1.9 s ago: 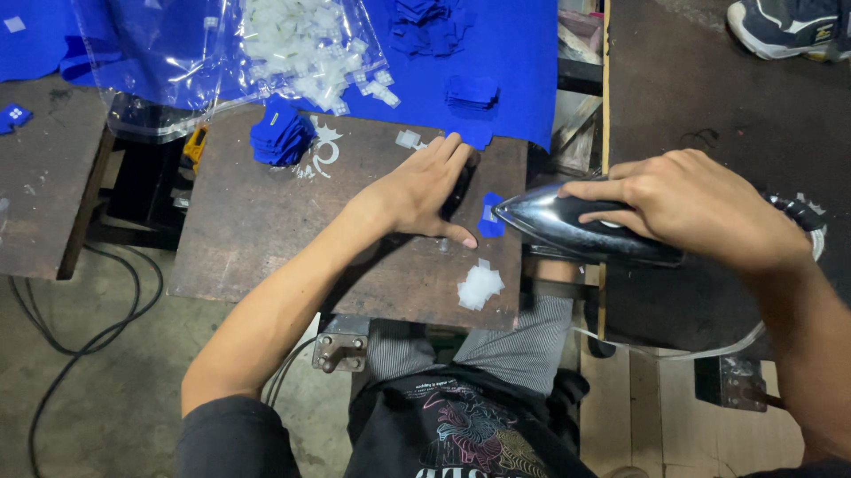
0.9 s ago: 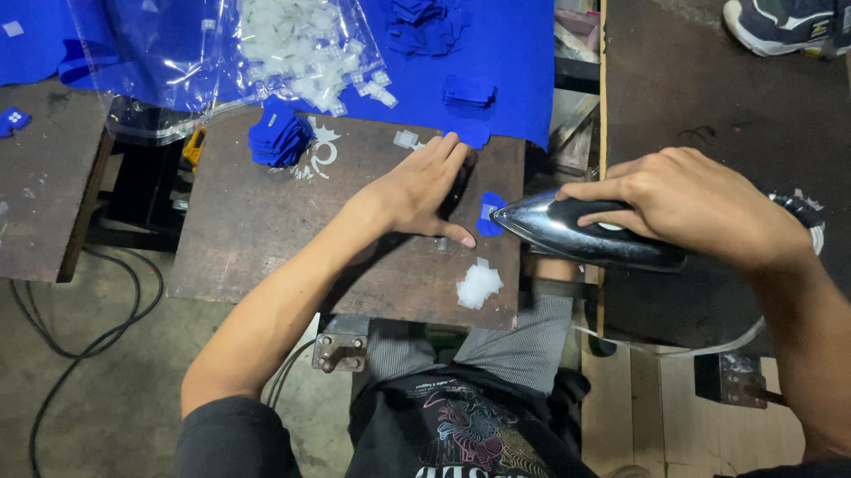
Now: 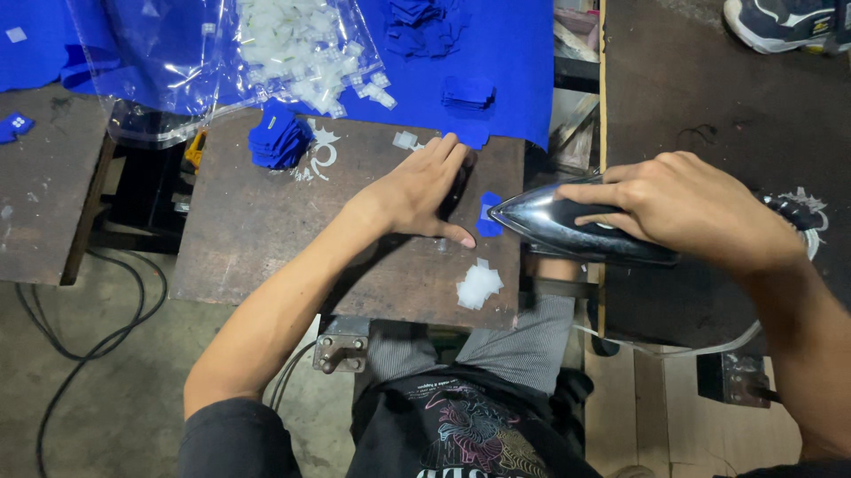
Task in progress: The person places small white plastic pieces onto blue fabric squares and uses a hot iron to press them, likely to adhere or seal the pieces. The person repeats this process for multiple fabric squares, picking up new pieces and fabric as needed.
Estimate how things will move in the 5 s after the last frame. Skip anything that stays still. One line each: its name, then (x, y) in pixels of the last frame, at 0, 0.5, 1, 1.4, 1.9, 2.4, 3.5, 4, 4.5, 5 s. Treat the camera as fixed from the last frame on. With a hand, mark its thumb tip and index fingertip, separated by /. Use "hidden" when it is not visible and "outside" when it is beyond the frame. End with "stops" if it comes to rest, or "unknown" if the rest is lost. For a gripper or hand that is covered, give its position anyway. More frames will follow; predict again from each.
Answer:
black and chrome clothes iron: (588, 222) (590, 228) (591, 229) (592, 221) (675, 171) (709, 111) (716, 135) stops
small blue fabric piece: (489, 215) (489, 215) (489, 215) (489, 215) (489, 215) (489, 215) (491, 218) (504, 210) (518, 204) (513, 204)
small translucent plastic label film: (485, 212) (485, 212) (485, 212) (485, 212) (485, 212) (485, 212) (490, 215) (504, 208) (518, 204) (519, 201)
left hand: (474, 256)/(463, 166) (474, 256)/(464, 164) (475, 254)/(463, 167) (475, 255)/(462, 167) (474, 254)/(468, 153) (494, 248)/(494, 173) (486, 245)/(494, 199) (504, 238)/(511, 184) (513, 214)/(516, 173) (510, 214)/(513, 170)
right hand: (589, 226)/(560, 194) (587, 229)/(563, 200) (590, 228)/(565, 198) (592, 220)/(566, 192) (666, 150)/(661, 107) (751, 93)/(794, 67) (550, 203)/(550, 178) (519, 208)/(535, 163) (534, 204)/(537, 190) (529, 207)/(526, 190)

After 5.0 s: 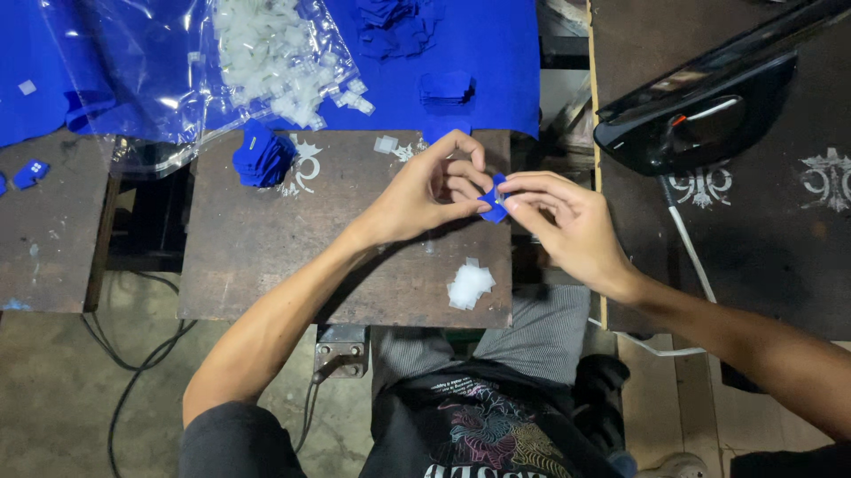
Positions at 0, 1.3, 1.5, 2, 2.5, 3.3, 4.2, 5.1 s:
small blue fabric piece: (495, 199) (473, 184) (465, 184) (446, 170) (264, 125) (255, 144) hidden hidden
small translucent plastic label film: (500, 197) (463, 281) (462, 286) hidden hidden hidden hidden hidden
left hand: (487, 212)/(485, 166) (470, 191)/(476, 175) (467, 190)/(472, 143) (449, 173)/(450, 146) (268, 112)/(257, 112) (257, 133)/(230, 129) (319, 105)/(311, 99) (311, 91)/(316, 96)
right hand: (506, 203)/(501, 186) (493, 287)/(471, 282) (491, 290)/(471, 287) (494, 250)/(482, 240) (498, 235)/(479, 221) stops

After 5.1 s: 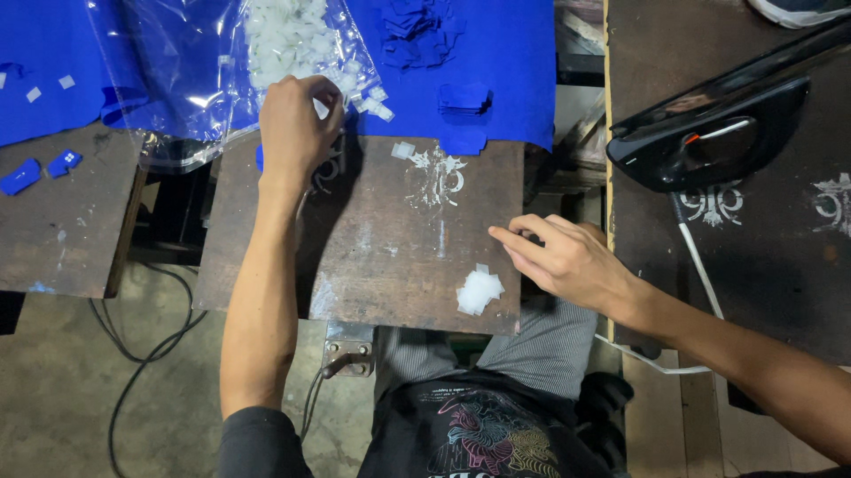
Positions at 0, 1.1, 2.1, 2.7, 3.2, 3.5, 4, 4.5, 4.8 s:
small blue fabric piece: (461, 139) (455, 142) (450, 138) (448, 143) (470, 192) (478, 206) (477, 211) (487, 220) (488, 219)
small translucent plastic label film: (320, 109) (420, 213) (416, 214) (416, 216) (416, 213) (424, 210) (423, 208) (441, 208) (454, 211)
left hand: (337, 96)/(340, 101) (410, 217)/(422, 205) (408, 215)/(420, 204) (406, 215)/(416, 206) (408, 215)/(416, 206) (418, 210)/(428, 204) (417, 207)/(425, 200) (440, 207)/(449, 198) (453, 208)/(460, 203)
right hand: (514, 246)/(494, 229) (454, 157)/(453, 147) (456, 153)/(458, 146) (455, 152)/(462, 156) (482, 209)/(477, 203) (508, 235)/(495, 226) (476, 225)/(465, 209) (489, 235)/(474, 212) (485, 235)/(472, 204)

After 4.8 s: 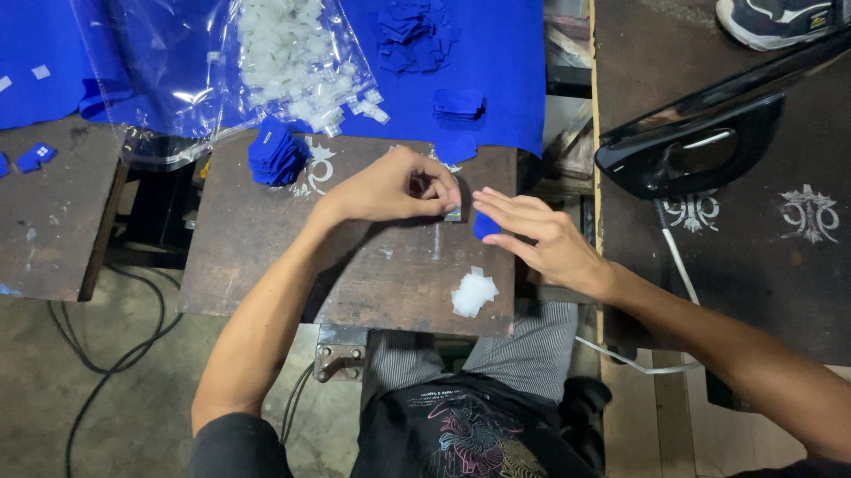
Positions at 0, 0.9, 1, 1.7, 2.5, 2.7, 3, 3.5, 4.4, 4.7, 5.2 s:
small translucent plastic label film: (452, 214) (491, 214) (493, 211) (493, 215) (497, 203) (497, 206) (497, 211) (507, 201) (490, 219) stops
left hand: (451, 211)/(458, 206) (488, 216)/(498, 204) (488, 213)/(500, 198) (493, 213)/(502, 172) (491, 203)/(497, 188) (489, 206)/(498, 191) (488, 209)/(499, 195) (488, 233)/(489, 186) (484, 243)/(485, 202) stops
right hand: (482, 238)/(470, 206) (501, 222)/(501, 192) (502, 221)/(505, 191) (503, 217)/(499, 205) (505, 214)/(507, 197) (499, 223)/(504, 205) (500, 218)/(504, 210) (509, 210)/(511, 204) (490, 228)/(488, 215) stops

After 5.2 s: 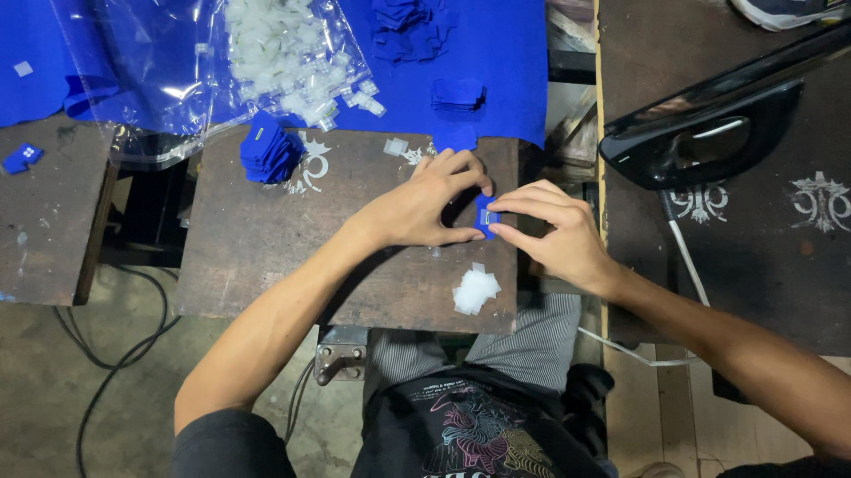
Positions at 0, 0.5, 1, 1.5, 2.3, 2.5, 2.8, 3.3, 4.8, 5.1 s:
left hand: (482, 242)/(486, 196) (481, 241)/(486, 195) (482, 241)/(486, 194) (481, 240)/(487, 194) (483, 241)/(486, 195) (483, 241)/(487, 194) (483, 240)/(488, 194) (481, 241)/(486, 195) (485, 244)/(488, 194) (480, 255)/(496, 181)
right hand: (490, 224)/(489, 211) (490, 223)/(490, 208) (491, 221)/(492, 208) (491, 222)/(492, 207) (491, 223)/(493, 206) (492, 223)/(491, 206) (490, 223)/(492, 206) (490, 222)/(492, 207) outside/(838, 173) (730, 142)/(775, 136)

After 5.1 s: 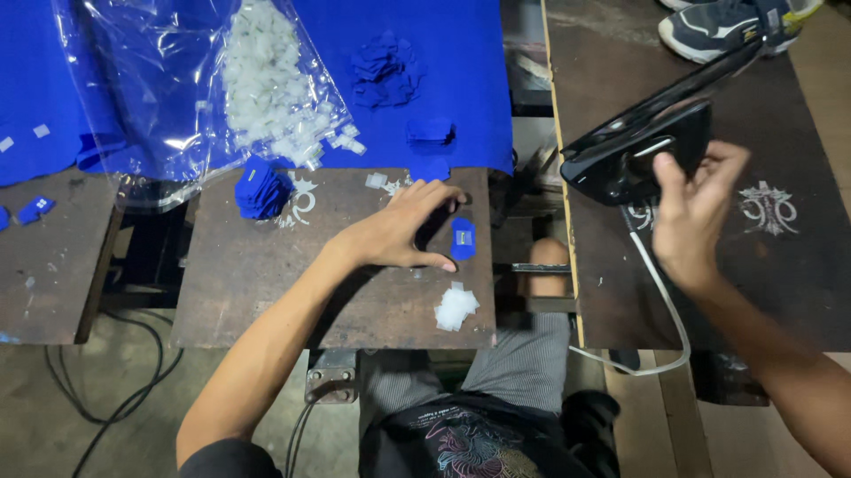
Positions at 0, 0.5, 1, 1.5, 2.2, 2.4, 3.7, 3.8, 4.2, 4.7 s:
black and chrome clothes iron: (641, 146) (643, 145) (635, 134) (569, 227) (552, 231) stops
right hand: (664, 158)/(702, 151) (672, 155)/(671, 154) (653, 124)/(685, 96) (562, 226)/(543, 189) (538, 230)/(525, 196) (538, 232)/(526, 198) (549, 231)/(521, 198) (542, 237)/(520, 202) (549, 233)/(519, 201) (549, 230)/(522, 196)

